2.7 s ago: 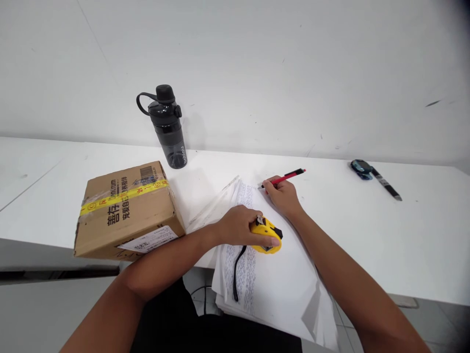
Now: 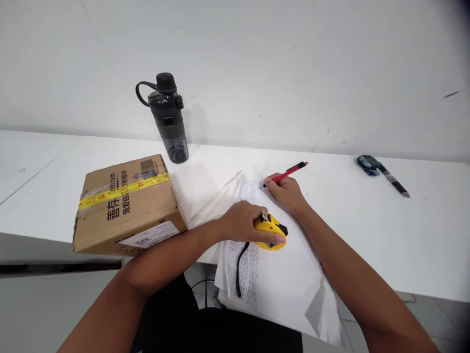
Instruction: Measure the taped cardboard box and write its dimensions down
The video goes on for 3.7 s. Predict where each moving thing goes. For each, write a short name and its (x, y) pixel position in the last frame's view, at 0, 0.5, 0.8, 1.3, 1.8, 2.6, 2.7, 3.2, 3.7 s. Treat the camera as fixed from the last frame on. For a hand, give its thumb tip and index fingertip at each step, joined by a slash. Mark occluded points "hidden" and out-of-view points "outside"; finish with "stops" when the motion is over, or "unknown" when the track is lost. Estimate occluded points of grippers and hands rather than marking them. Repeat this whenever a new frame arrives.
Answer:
yellow tape measure: (272, 231) (271, 231) (272, 231) (271, 231) (286, 259) (153, 207) (169, 183) (166, 189) (117, 288)
red and black pen: (286, 175) (286, 174) (288, 173) (291, 173) (257, 192) stops
cardboard box with yellow tape and shipping label: (129, 206) (129, 206) (129, 206) (129, 206) (129, 206) (129, 206) (129, 206) (129, 206) (135, 231)
left hand: (283, 242)/(254, 225) (282, 242)/(255, 225) (283, 242)/(255, 226) (284, 242)/(255, 225) (301, 300)/(273, 246) outside (35, 228)/(35, 251) (65, 220)/(66, 239) (102, 163)/(109, 180)
right hand: (267, 180)/(266, 185) (268, 180)/(267, 185) (269, 180)/(269, 184) (271, 178)/(270, 182) (303, 216)/(279, 185) (146, 242)/(161, 203) (161, 200)/(176, 182) (157, 201)/(181, 184) (84, 314)/(120, 246)

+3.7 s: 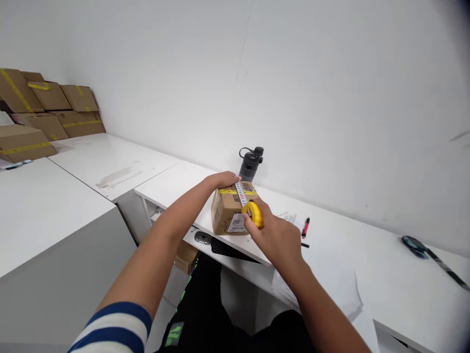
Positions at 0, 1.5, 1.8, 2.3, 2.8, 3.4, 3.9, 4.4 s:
yellow tape measure: (253, 214) (253, 197) (263, 190) (285, 204) (277, 199) (326, 235) (320, 246) (321, 246)
red and black pen: (305, 227) (305, 227) (305, 227) (305, 227) (305, 227) (305, 227) (302, 218) (330, 220)
left hand: (242, 170)/(236, 179) (215, 196)/(210, 185) (251, 181)/(241, 195) (223, 187)/(211, 198) (226, 189)/(212, 196) (330, 237)/(327, 239) (328, 253)/(312, 247) (330, 253)/(310, 245)
right hand: (246, 215)/(252, 201) (249, 204)/(248, 188) (259, 201)/(259, 182) (283, 208)/(276, 193) (279, 206)/(273, 190) (351, 256)/(345, 226) (319, 222)/(308, 216) (321, 208)/(311, 219)

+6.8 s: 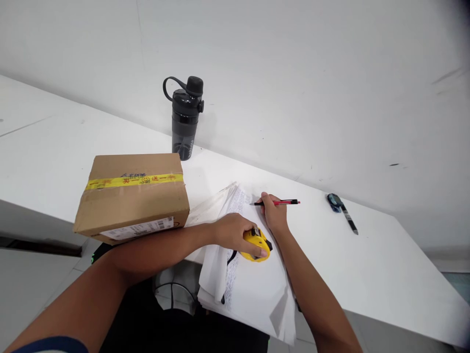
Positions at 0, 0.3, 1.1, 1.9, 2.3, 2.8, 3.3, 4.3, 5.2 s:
yellow tape measure: (256, 245) (257, 244) hidden (172, 173) (193, 178) (191, 185) (145, 243) (146, 241) (150, 317)
red and black pen: (278, 203) (280, 203) (240, 213) stops
right hand: (262, 193)/(258, 203) (268, 191)/(261, 197) (202, 259)/(184, 216) (161, 166)/(182, 177) (184, 179)/(199, 183) (175, 199)/(186, 153) (133, 256)/(152, 226) (110, 287)/(151, 218) outside/(140, 270)

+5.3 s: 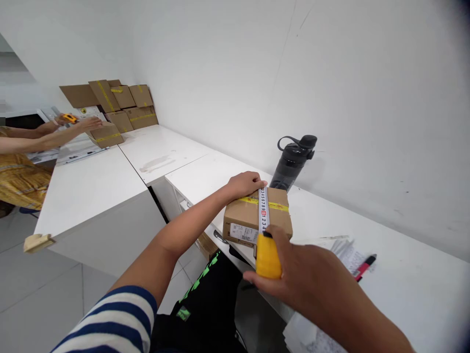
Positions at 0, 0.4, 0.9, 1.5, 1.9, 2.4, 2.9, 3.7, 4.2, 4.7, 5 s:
yellow tape measure: (267, 255) (262, 245) (271, 232) (274, 228) (290, 197) (308, 191) (244, 182) (246, 194) (321, 222) (281, 200) (230, 186)
cardboard box with yellow tape and shipping label: (256, 218) (256, 218) (256, 218) (256, 218) (254, 219) (240, 209) (240, 213) (249, 223) (254, 218) (254, 218) (255, 226)
left hand: (268, 184)/(256, 189) (268, 183)/(258, 189) (269, 183)/(258, 189) (268, 183)/(257, 189) (261, 180)/(256, 186) (248, 174)/(242, 187) (214, 185)/(225, 183) (231, 202)/(234, 183) stops
right hand: (250, 263)/(267, 230) (255, 258)/(260, 225) (258, 238)/(267, 213) (263, 234)/(270, 206) (287, 200)/(291, 184) (298, 195)/(323, 177) (236, 189)/(244, 175) (241, 203)/(247, 187) (314, 234)/(321, 212) (271, 209)/(278, 192) (225, 193)/(229, 179)

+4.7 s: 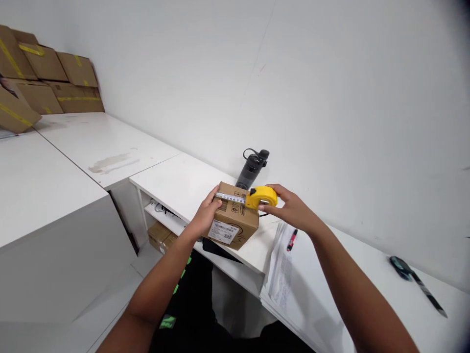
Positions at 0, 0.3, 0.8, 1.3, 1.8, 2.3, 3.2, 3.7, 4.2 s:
yellow tape measure: (262, 198) (222, 189) (329, 227) (321, 241) (289, 219) (290, 222) (289, 219) stops
red and black pen: (292, 239) (292, 239) (292, 239) (292, 239) (292, 239) (337, 220) (331, 231) stops
cardboard box with yellow tape and shipping label: (233, 216) (234, 222) (240, 194) (236, 193) stops
left hand: (220, 200)/(218, 185) (220, 203)/(218, 186) (237, 193)/(227, 178) (332, 232)/(319, 229) (293, 215)/(282, 208) stops
right hand: (257, 206)/(258, 192) (219, 196)/(220, 183) (324, 234)/(338, 225) (346, 253)/(320, 245) (320, 233)/(315, 230) (318, 224)/(312, 226) (307, 226)/(303, 233) stops

